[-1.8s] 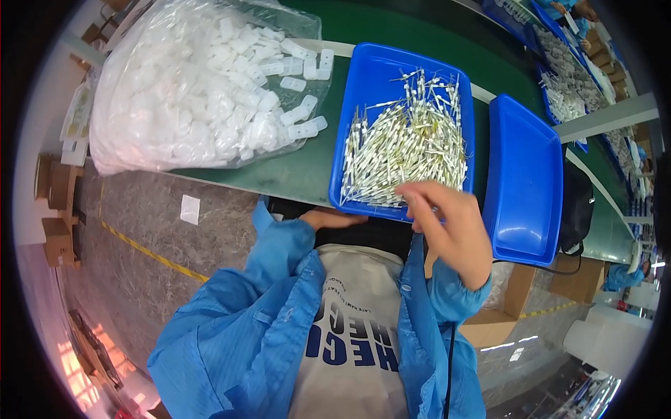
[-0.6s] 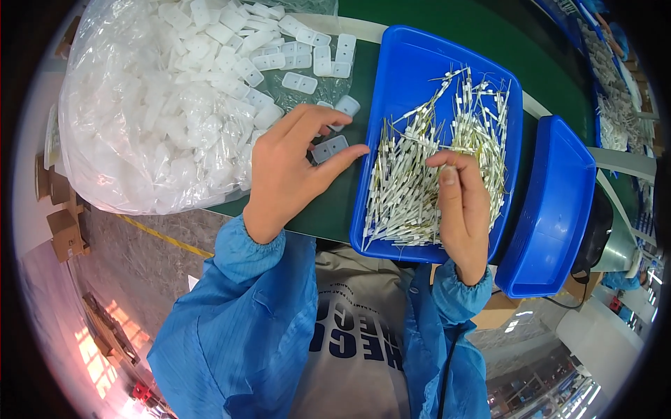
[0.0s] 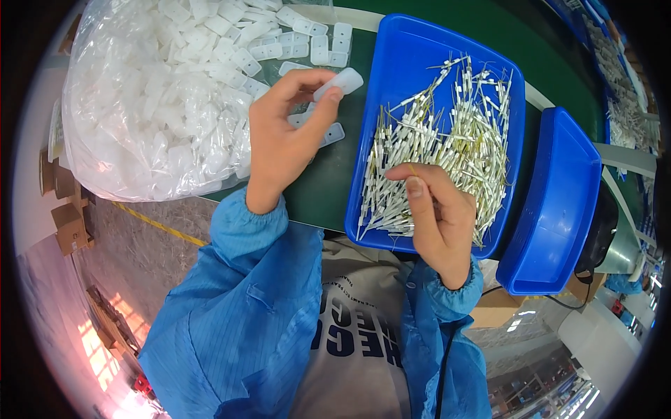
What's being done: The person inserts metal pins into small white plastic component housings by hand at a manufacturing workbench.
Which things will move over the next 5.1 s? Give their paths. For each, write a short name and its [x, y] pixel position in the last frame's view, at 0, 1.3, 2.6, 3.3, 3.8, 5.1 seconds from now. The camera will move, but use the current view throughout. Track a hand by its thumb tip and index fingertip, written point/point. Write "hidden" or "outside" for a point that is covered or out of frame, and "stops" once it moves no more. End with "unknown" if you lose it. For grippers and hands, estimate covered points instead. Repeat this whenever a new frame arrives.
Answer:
white plastic housing: [339, 85] [384, 128] [379, 123] [400, 144] [374, 156] [381, 149]
metal pin with white sleeve: [412, 173] [403, 169] [407, 172] [409, 171] [393, 174] [388, 164]
left hand: [339, 98]/[336, 76] [372, 149]/[365, 125] [357, 134]/[357, 115] [378, 157]/[375, 134] [372, 176]/[366, 144] [355, 169]/[356, 147]
right hand: [407, 182]/[397, 174] [391, 177]/[396, 169] [394, 176]/[402, 163] [397, 176]/[401, 161] [380, 181]/[387, 172] [387, 173]/[369, 180]

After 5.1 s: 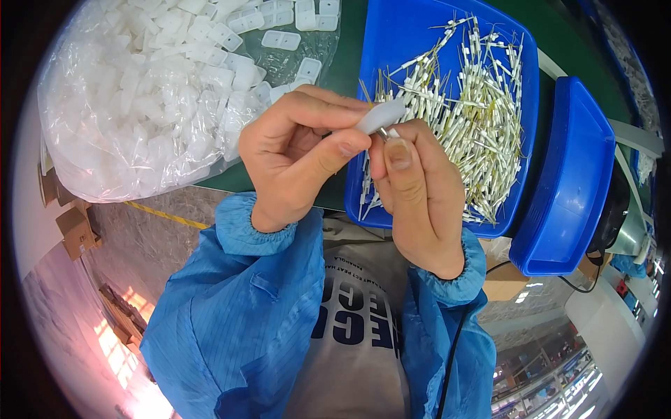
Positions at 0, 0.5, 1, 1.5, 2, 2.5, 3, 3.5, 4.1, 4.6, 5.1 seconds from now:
white plastic housing: [381, 116] [380, 121] [388, 130] [385, 140] [384, 120] [362, 159] [333, 109] [353, 91] [366, 103] [375, 132] [368, 127]
metal pin with white sleeve: [390, 134] [398, 135] [397, 142] [389, 153] [394, 133] [368, 175] [312, 153] [347, 138] [356, 149] [371, 169] [358, 168]
metal pin with white sleeve: hidden hidden hidden hidden hidden hidden [444, 109] [385, 158] [402, 148] [395, 150] [386, 139]
left hand: [351, 141]/[350, 115] [363, 139]/[361, 112] [367, 144]/[361, 114] [367, 162]/[367, 133] [362, 139]/[364, 112] [352, 183]/[345, 147] [328, 121]/[333, 85] [341, 112]/[344, 65] [347, 123]/[360, 81] [366, 151]/[377, 118] [363, 146]/[364, 115]
right hand: [390, 145]/[369, 154] [392, 150]/[383, 151] [370, 154]/[386, 146] [378, 164]/[381, 149] [375, 146]/[387, 140] [367, 181]/[381, 166] [455, 113]/[458, 104] [377, 177]/[377, 154] [396, 162]/[400, 153] [388, 155]/[397, 143] [377, 152]/[376, 151]

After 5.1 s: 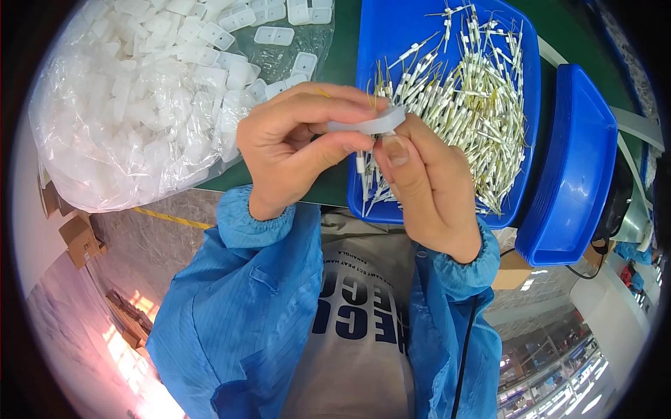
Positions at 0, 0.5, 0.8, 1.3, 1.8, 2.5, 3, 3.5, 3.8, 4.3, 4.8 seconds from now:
white plastic housing: [370, 123] [359, 145] [384, 180] [574, 181] stops
white plastic housing: [303, 66] [303, 66] [303, 66] [308, 70] [336, 103] [363, 86] [379, 95] [376, 130] [380, 127] [318, 88] [320, 81]
metal pin with white sleeve: [361, 163] [341, 187] [390, 188] [486, 192] [569, 199] stops
metal pin with white sleeve: [389, 134] [366, 156] hidden hidden hidden hidden hidden hidden hidden hidden hidden
metal pin with white sleeve: hidden hidden hidden hidden hidden [385, 138] [404, 159] [395, 141] [382, 142] [333, 124] [305, 120]
left hand: [365, 142]/[365, 110] [350, 170]/[342, 140] [339, 223]/[350, 163] [309, 78]/[299, 56] [334, 110]/[329, 75] [343, 91]/[370, 62] [363, 111]/[359, 81] [368, 149]/[371, 115] [366, 143]/[369, 118] [316, 115]/[313, 79] [321, 97]/[300, 53]
right hand: [380, 148]/[379, 147] [353, 169]/[359, 165] [382, 192]/[398, 174] [585, 186]/[584, 185] [437, 105]/[444, 106] [377, 156]/[377, 145] [382, 147]/[390, 147] [379, 157]/[375, 145] [372, 149]/[377, 141] [388, 108]/[397, 93] [362, 153]/[380, 118]

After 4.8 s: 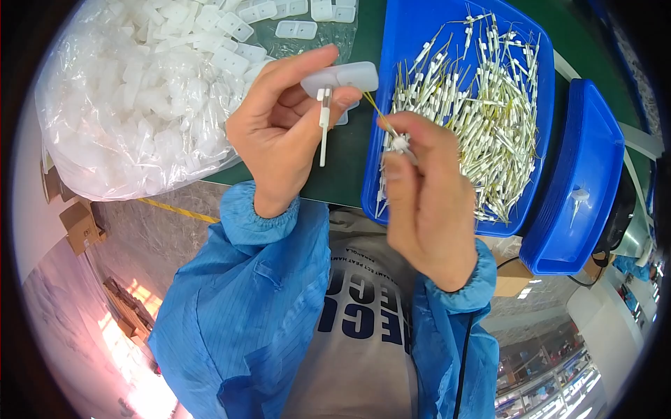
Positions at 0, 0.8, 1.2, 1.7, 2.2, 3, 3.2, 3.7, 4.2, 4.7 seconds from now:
white plastic housing: [341, 80] [377, 88] [385, 95] [403, 114] [388, 110] [392, 124] [393, 134] [389, 145] [375, 128] [600, 178]
metal pin with white sleeve: [325, 118] [377, 131] [385, 136] [394, 146] [386, 151] [387, 164] [385, 176] [376, 188] [372, 167] [583, 198]
metal pin with white sleeve: [399, 144] [407, 160] [414, 171] [425, 137] [411, 129] [410, 140] [407, 148] [403, 159] [397, 168] [587, 195]
left hand: [342, 96]/[323, 51] [363, 110]/[366, 68] [373, 114]/[376, 76] [380, 127]/[398, 101] [376, 123]/[381, 96] [384, 140]/[387, 110] [385, 152]/[389, 124] [383, 161]/[383, 134] [356, 147]/[357, 117] [294, 74]/[273, 43]
right hand: [381, 155]/[401, 122] [385, 155]/[398, 146] [392, 163]/[396, 155] [417, 149]/[412, 147] [400, 145]/[402, 139] [398, 151]/[396, 147] [402, 157]/[390, 152] [387, 163]/[394, 149] [372, 182]/[399, 158] [597, 196]/[583, 185]

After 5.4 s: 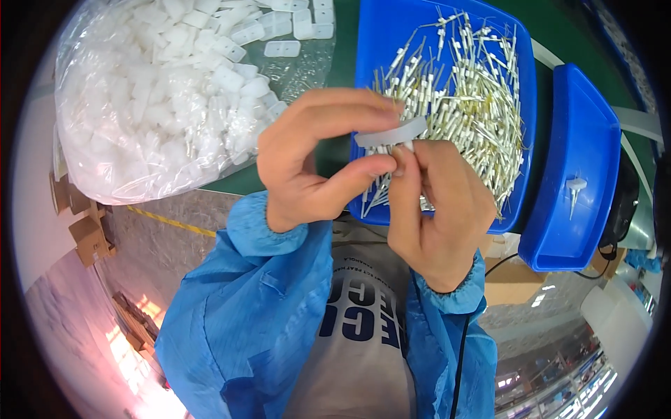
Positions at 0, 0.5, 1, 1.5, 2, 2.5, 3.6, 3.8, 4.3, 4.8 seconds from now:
white plastic housing: [391, 134] [356, 134] [352, 155] [589, 186] stops
metal pin with white sleeve: [408, 147] [359, 149] [352, 168] [575, 197] stops
handful of white plastic housings: hidden hidden hidden hidden hidden [110, 51] [415, 93] stops
handful of white plastic housings: hidden hidden hidden hidden hidden hidden hidden [211, 32] [206, 9] [323, 23]
left hand: [390, 161]/[380, 112] [338, 155]/[329, 127] [319, 185]/[325, 142] [209, 63]/[177, 25] [153, 55]/[120, 16] [135, 37]/[116, 20] [317, 35]/outside [245, 31]/outside [225, 3]/outside [350, 6]/outside
right hand: [396, 160]/[406, 154] [344, 159]/[363, 165] [344, 172]/[360, 168] [595, 204]/[601, 205] [575, 213]/[572, 198] [581, 219]/[576, 203] [559, 159]/[548, 144] [544, 140]/[532, 125] [535, 128]/[528, 117] [480, 94]/[486, 71]

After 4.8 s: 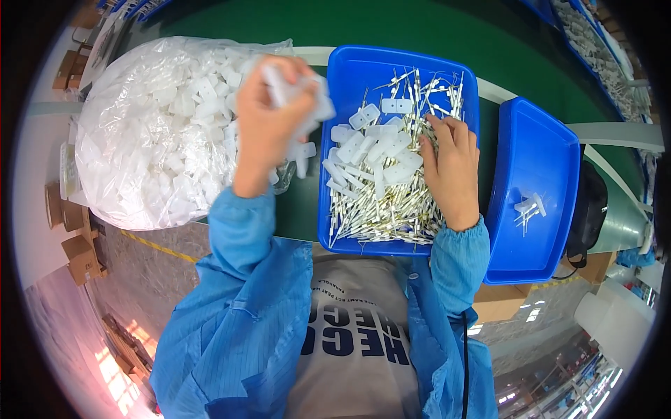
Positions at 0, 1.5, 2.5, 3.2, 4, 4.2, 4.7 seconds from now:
handful of white plastic housings: [299, 96] [366, 138] stops
white plastic housing: hidden [287, 136] [301, 143] [309, 130] [302, 125] [321, 120] [319, 111]
left hand: [316, 88]/[299, 80] [286, 148]/[281, 133] [304, 157]/[296, 145] [314, 140]/[311, 121] [311, 133]/[312, 109] [320, 128]/[315, 104] [323, 127]/[313, 103]
right hand: [429, 141]/[435, 120] [422, 158]/[432, 130] [424, 163]/[435, 136] [429, 163]/[436, 136] [428, 161]/[433, 134] [438, 166]/[443, 139] [434, 160]/[439, 135]

